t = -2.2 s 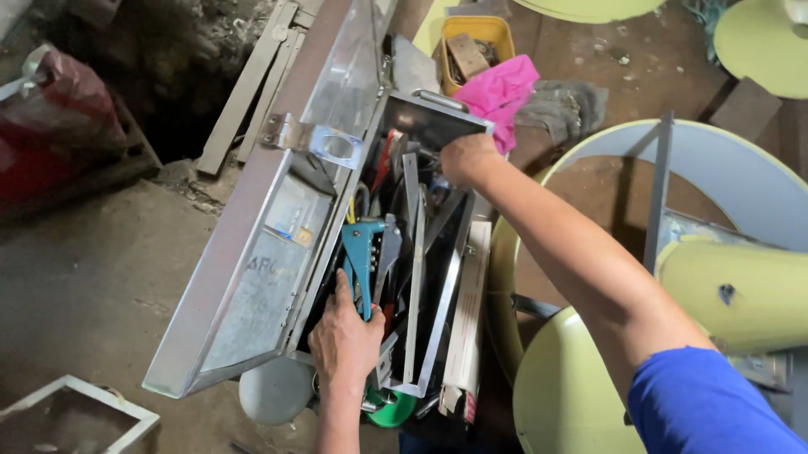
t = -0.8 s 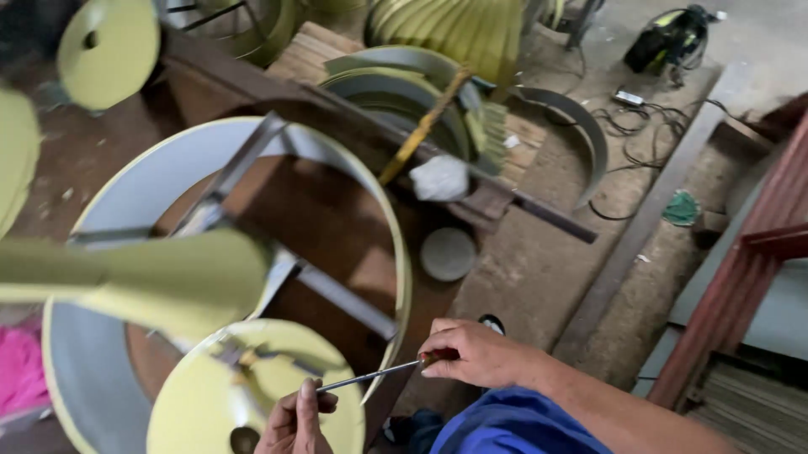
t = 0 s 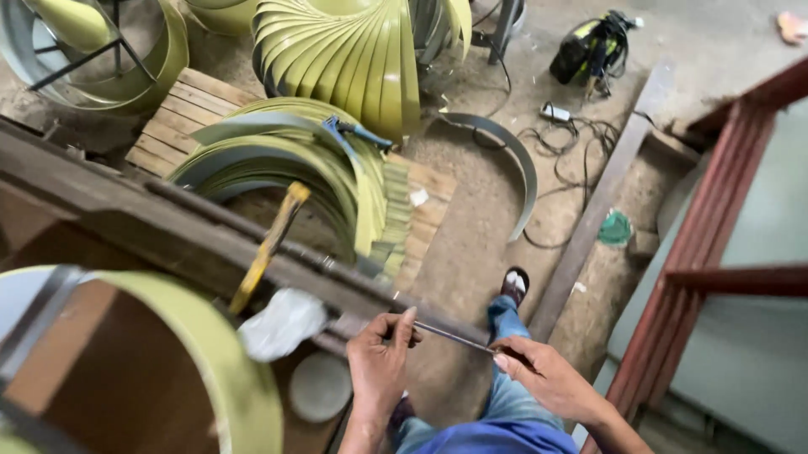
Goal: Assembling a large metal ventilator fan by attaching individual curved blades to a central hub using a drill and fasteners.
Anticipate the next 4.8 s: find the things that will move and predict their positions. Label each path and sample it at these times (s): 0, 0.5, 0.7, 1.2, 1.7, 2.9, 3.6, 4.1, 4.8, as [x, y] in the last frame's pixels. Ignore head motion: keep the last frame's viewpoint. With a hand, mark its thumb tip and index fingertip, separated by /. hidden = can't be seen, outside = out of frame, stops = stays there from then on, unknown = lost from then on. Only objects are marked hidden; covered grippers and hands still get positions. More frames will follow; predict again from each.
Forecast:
red-handled screwdriver: [470, 343] [619, 180] [595, 112] outside outside outside outside outside outside
yellow-green turbine ventilator fan: [347, 44] [347, 44] [347, 44] [347, 44] [347, 44] [340, 11] [344, 3] [345, 6] [343, 10]
curved yellow-green fan blade: [457, 25] [457, 25] [457, 25] [457, 25] [457, 25] [461, 39] [472, 28] [476, 31] [481, 31]
left hand: [406, 315]/[410, 327] [474, 242]/[479, 261] [483, 200]/[486, 213] outside outside outside outside outside outside
right hand: [500, 358]/[492, 352] [642, 193]/[654, 203] [623, 120]/[623, 127] outside outside outside outside outside outside

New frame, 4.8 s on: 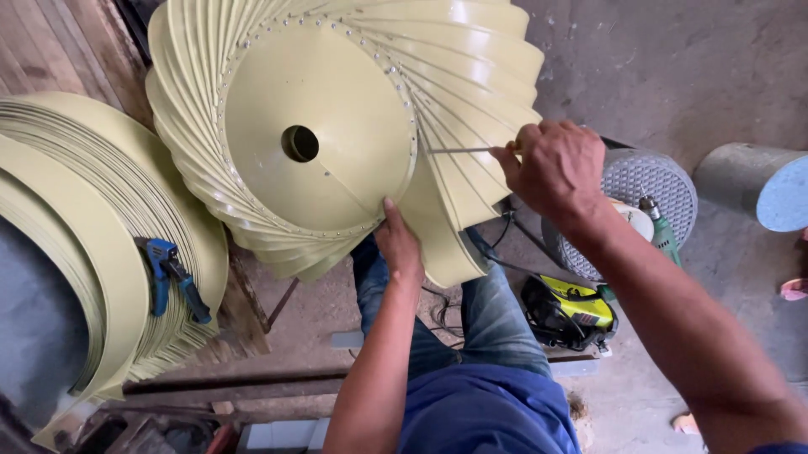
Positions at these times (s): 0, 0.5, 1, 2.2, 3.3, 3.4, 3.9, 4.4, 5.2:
red-handled screwdriver: [482, 150] [468, 183] [463, 188] [501, 162] [477, 153] [478, 151] [469, 168] [473, 176] [457, 180]
yellow-green turbine ventilator fan: [319, 130] [320, 126] [318, 127] [322, 125] [326, 160] [325, 154] [323, 160] [322, 157] [319, 154]
curved yellow-green fan blade: [442, 237] [443, 234] [446, 234] [440, 218] [442, 245] [443, 243] [428, 231] stops
left hand: [388, 200]/[395, 195] [393, 198]/[404, 200] [399, 199]/[418, 214] [400, 196]/[408, 196] [392, 207]/[408, 207] [392, 205]/[407, 208] [389, 209]/[400, 209] [384, 206]/[399, 210] [378, 207]/[390, 202]
right hand: [500, 150]/[532, 160] [483, 189]/[497, 201] [473, 198]/[484, 212] [516, 176]/[528, 190] [497, 153]/[516, 160] [496, 153]/[518, 160] [489, 168]/[510, 182] [492, 177]/[511, 191] [469, 185]/[491, 202]

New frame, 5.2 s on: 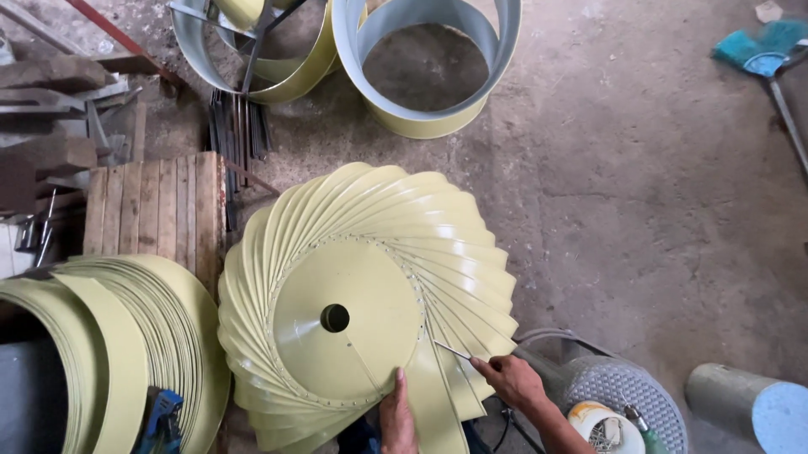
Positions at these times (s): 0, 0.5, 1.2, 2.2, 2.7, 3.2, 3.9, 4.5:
red-handled screwdriver: [465, 357] [462, 362] [466, 348] [470, 328] [474, 332] [493, 364] [466, 383] [476, 374]
yellow-green turbine ventilator fan: [350, 319] [362, 314] [361, 310] [365, 296] [367, 300] [368, 304] [363, 303] [359, 288]
curved yellow-green fan blade: [433, 410] [448, 418] [446, 418] [446, 397] [446, 397] [446, 397] [445, 390] [442, 396]
left hand: [396, 371]/[405, 369] [410, 377]/[419, 374] [407, 373]/[424, 378] [438, 260]/[416, 228] [438, 264]/[416, 232] [439, 265]/[417, 233] [409, 415]/[416, 420] [406, 360]/[418, 350]
right hand: [474, 362]/[493, 382] [458, 364]/[473, 372] [463, 348]/[482, 356] [468, 327]/[494, 327] [472, 335]/[502, 338] [506, 365]/[530, 377] [459, 401]/[466, 398] [455, 393]/[474, 413]

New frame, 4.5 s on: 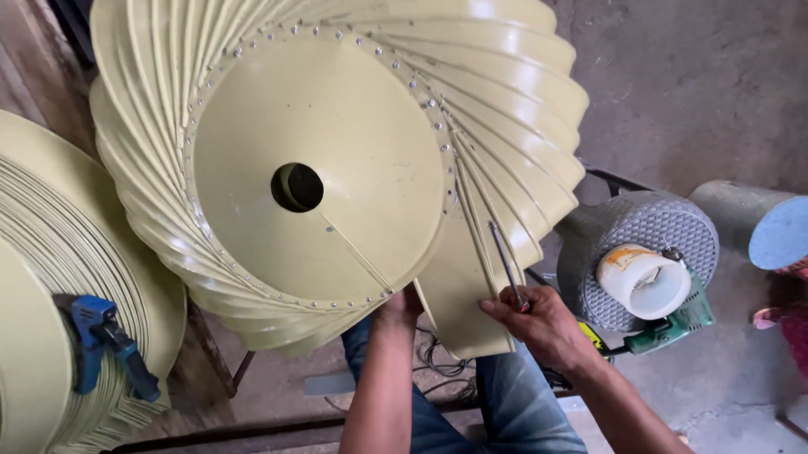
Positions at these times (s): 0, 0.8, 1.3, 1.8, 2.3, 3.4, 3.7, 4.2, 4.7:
red-handled screwdriver: [510, 275] [497, 274] [497, 276] [482, 284] [696, 319] [625, 306] stops
green electric drill: [688, 309] [688, 309] [688, 309] [688, 309] [688, 309] [696, 290] [738, 368] [655, 429] [488, 350]
yellow-green turbine ventilator fan: [321, 166] [324, 162] [321, 162] [295, 173] [353, 187] [295, 190] [295, 190] [297, 191] [301, 194]
curved yellow-green fan blade: [461, 300] [450, 294] [451, 297] [425, 298] [455, 300] [404, 321] stops
left hand: [403, 251]/[416, 234] [367, 282]/[382, 263] [346, 289]/[363, 269] [346, 286]/[366, 266] [407, 246]/[428, 232] [437, 374]/[426, 367] [450, 376]/[438, 368] [375, 188]/[360, 146] [387, 188]/[375, 149]
right hand: [487, 308]/[514, 331] [475, 301]/[480, 313] [478, 301]/[489, 315] [494, 313]/[495, 304] [704, 349]/[709, 346] [681, 322]/[685, 311] [721, 394]/[715, 388] outside [474, 413]/[522, 352]

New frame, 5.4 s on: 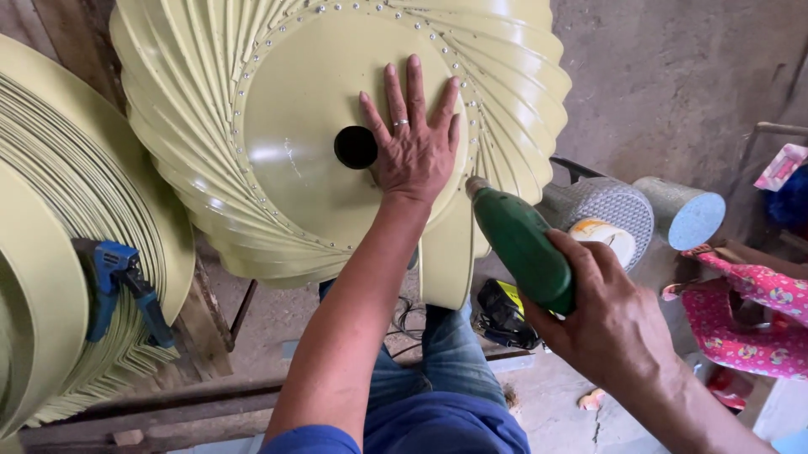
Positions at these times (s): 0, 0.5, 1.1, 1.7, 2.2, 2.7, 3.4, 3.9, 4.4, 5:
green electric drill: [520, 246] [526, 239] [529, 237] [556, 218] [580, 222] [568, 217] [526, 211] [548, 209] [667, 281] [693, 376]
yellow-green turbine ventilator fan: [347, 129] [346, 129] [350, 134] [351, 136] [350, 131] [347, 132] [346, 132] [347, 136] [349, 137] [497, 154]
left hand: [458, 119]/[453, 76] [458, 120]/[455, 76] [459, 120]/[456, 77] [457, 120]/[454, 78] [454, 118]/[451, 78] [453, 118]/[450, 77] [452, 115]/[447, 75] [453, 115]/[449, 73] [444, 119]/[440, 77] [607, 308]/[594, 303]
right hand: [528, 301]/[557, 228] [523, 295]/[559, 226] [529, 272]/[575, 225] [536, 256]/[582, 221] [577, 264]/[637, 227] [565, 257]/[623, 218] [523, 245]/[581, 191] [546, 231]/[596, 203] [669, 314]/[696, 282] [672, 400]/[689, 365]

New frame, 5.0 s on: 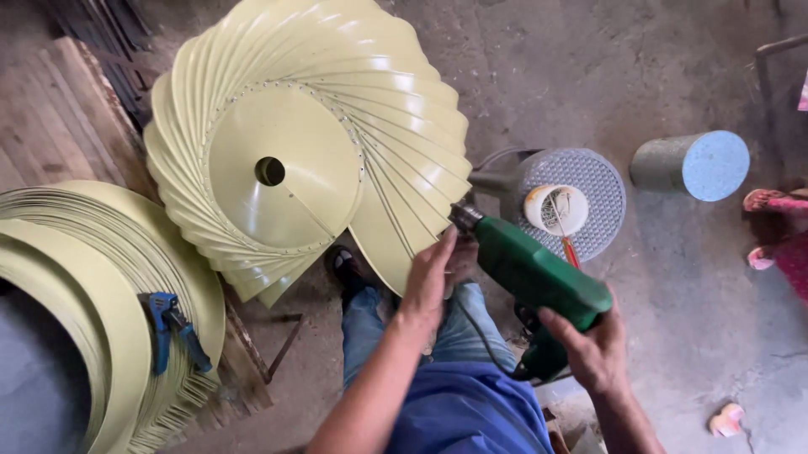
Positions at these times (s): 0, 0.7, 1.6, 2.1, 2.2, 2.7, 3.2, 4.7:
green electric drill: [537, 277] [551, 413] [632, 206] stops
yellow-green turbine ventilator fan: [288, 161] [288, 161] [288, 161] [288, 161] [288, 161] [362, 149] [347, 149] [319, 142]
curved yellow-green fan blade: [383, 246] [383, 246] [420, 262] [400, 261] [406, 255] [416, 259] [422, 233] [442, 209]
left hand: [448, 232]/[463, 241] [555, 333]/[551, 350] [393, 252]/[398, 257] [378, 250]/[379, 256] [384, 249]/[380, 255] [369, 226]/[366, 183] [354, 226]/[356, 188] [410, 220]/[410, 216]
right hand: [551, 315]/[572, 287] [532, 427]/[550, 370] [608, 215]/[633, 209] [564, 208]/[564, 205] [474, 229]/[476, 219] [413, 238]/[418, 238] [444, 230]/[450, 221] [491, 204]/[496, 197]

